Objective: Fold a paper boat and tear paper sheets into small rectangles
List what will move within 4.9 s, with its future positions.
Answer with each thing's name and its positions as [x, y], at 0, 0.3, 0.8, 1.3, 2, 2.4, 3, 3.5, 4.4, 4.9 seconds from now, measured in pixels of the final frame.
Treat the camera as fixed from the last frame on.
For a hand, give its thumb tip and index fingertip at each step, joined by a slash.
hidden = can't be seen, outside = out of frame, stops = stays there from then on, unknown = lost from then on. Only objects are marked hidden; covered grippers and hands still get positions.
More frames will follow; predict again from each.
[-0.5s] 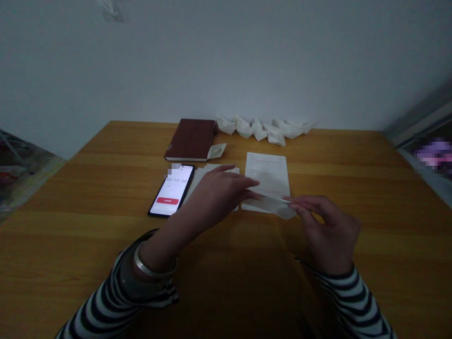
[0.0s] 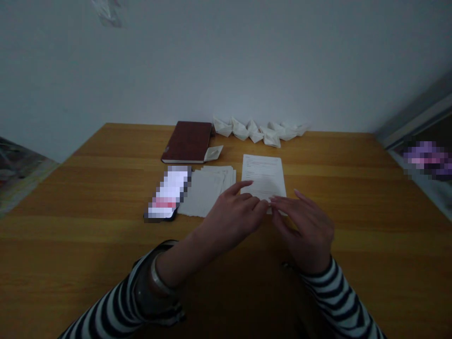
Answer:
white paper sheet: [267, 203] [264, 199] [260, 207] [253, 203] [264, 207] [262, 196] [263, 206] [264, 195] [269, 206] [273, 192]
left hand: [261, 209]/[264, 209] [241, 194]/[252, 199] [242, 201]/[252, 206] [226, 188]/[236, 193] [238, 194]/[254, 196] [244, 185]/[244, 169] [249, 205]/[260, 208] [227, 186]/[242, 187] [243, 203]/[259, 206] [252, 200]/[263, 194]
right hand: [276, 212]/[270, 206] [291, 204]/[285, 201] [274, 209]/[268, 207] [290, 202]/[282, 202] [290, 207]/[283, 209] [296, 201]/[290, 201] [272, 212]/[265, 209] [300, 201]/[295, 198] [283, 210]/[277, 207] [277, 201]/[267, 201]

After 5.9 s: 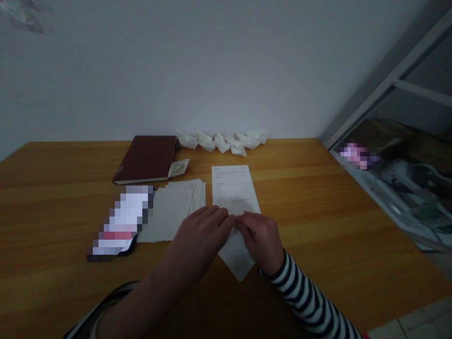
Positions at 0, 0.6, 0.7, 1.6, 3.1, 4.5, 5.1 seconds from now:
white paper sheet: [237, 250] [237, 237] [236, 230] [234, 215] [225, 199] [234, 197] [239, 234]
left hand: [223, 226]/[232, 226] [212, 223]/[225, 223] [209, 220]/[223, 220] [224, 224]/[235, 224] [189, 200]/[202, 199] [246, 236]/[253, 232] [224, 220]/[236, 216]
right hand: [237, 221]/[230, 225] [242, 220]/[238, 220] [247, 217]/[243, 217] [244, 225]/[237, 224] [260, 210]/[254, 198] [247, 208]/[248, 223] [239, 222]/[235, 223]

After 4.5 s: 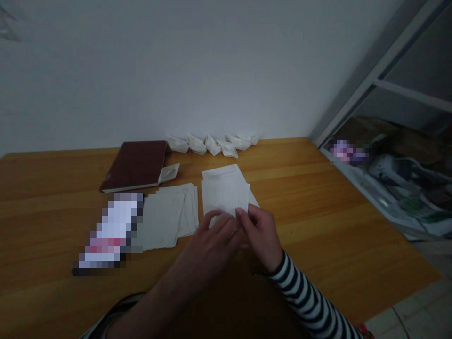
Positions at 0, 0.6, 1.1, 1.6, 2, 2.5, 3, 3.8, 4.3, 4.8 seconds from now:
white paper sheet: [225, 200] [230, 237] [229, 235] [222, 219] [218, 209] [225, 238] [195, 200] [201, 262] [214, 269] [221, 282]
left hand: [237, 238]/[244, 234] [214, 224]/[226, 219] [205, 221]/[220, 220] unknown
right hand: [238, 210]/[240, 225] [230, 225]/[226, 226] [236, 222]/[231, 221] [242, 212]/[238, 211] [234, 215]/[233, 225] [229, 225]/[224, 226] [235, 215]/[228, 207] [203, 261]/[209, 217] [245, 246]/[237, 220] [244, 240]/[238, 228]

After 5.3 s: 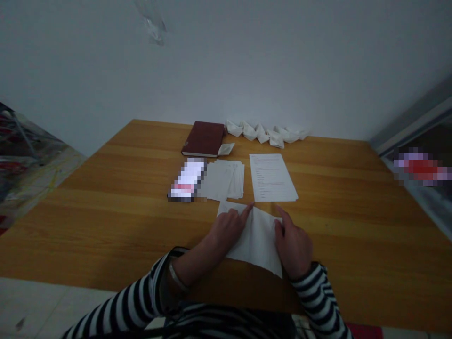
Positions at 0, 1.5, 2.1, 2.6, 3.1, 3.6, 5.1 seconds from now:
white paper sheet: [252, 237] [251, 235] [238, 238] [234, 236] [233, 228] hidden hidden
torn white half sheet: hidden hidden [310, 239] [234, 235] [232, 224] [218, 181] [215, 175]
left hand: [236, 217]/[251, 203] [249, 232]/[252, 209] [238, 222]/[242, 202] [216, 221]/[215, 210] [227, 219]/[227, 216] [222, 178]/[223, 161] [250, 188]/[255, 190]
right hand: [279, 222]/[279, 208] [286, 235]/[280, 218] [336, 233]/[332, 211] [249, 225]/[244, 208] [249, 220]/[249, 202] [261, 200]/[262, 186] [267, 190]/[265, 181]

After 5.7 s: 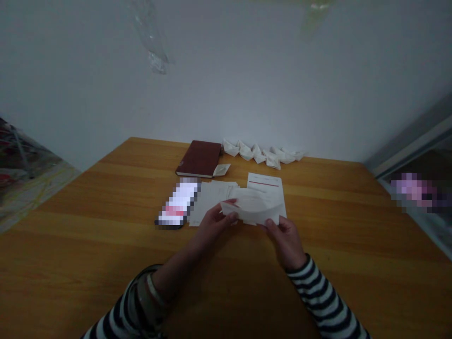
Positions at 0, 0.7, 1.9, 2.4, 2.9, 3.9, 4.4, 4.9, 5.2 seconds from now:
lined paper sheet with printed form: [252, 205] [248, 220] [253, 225] [252, 226] [252, 226] [248, 226] [242, 219] [248, 225] [248, 227]
left hand: [239, 215]/[235, 204] [237, 218]/[223, 197] [229, 217]/[235, 222] [225, 215]/[231, 219] [226, 216]/[230, 224] [225, 215]/[227, 224] [221, 213]/[225, 218] [225, 216]/[229, 221] [226, 217]/[229, 225]
right hand: [266, 221]/[260, 218] [268, 228]/[259, 222] [271, 232]/[269, 222] [270, 234]/[270, 224] [270, 234]/[268, 226] [267, 229]/[269, 215] [266, 228]/[273, 218] [273, 222]/[279, 238] [273, 223]/[281, 239]

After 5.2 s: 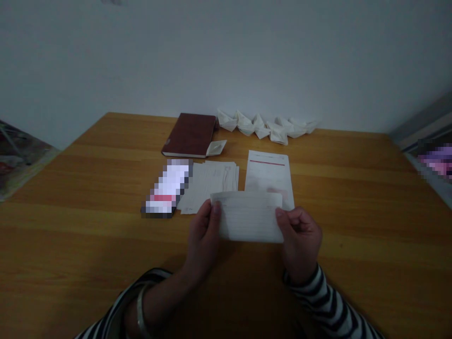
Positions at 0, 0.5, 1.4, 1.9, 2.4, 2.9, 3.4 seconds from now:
lined paper sheet with printed form: [248, 217] [248, 218] [248, 217] [248, 217] [248, 217] [248, 218] [238, 234]
left hand: [220, 205]/[225, 214] [219, 205]/[225, 213] [220, 205]/[225, 214] [219, 205]/[225, 213] [220, 205]/[226, 214] [220, 206]/[224, 217] [236, 206]/[244, 202]
right hand: [279, 211]/[287, 228] [279, 212]/[289, 228] [280, 211]/[290, 229] [279, 212]/[290, 229] [279, 211]/[290, 228] [277, 209]/[290, 216] [262, 220]/[278, 231]

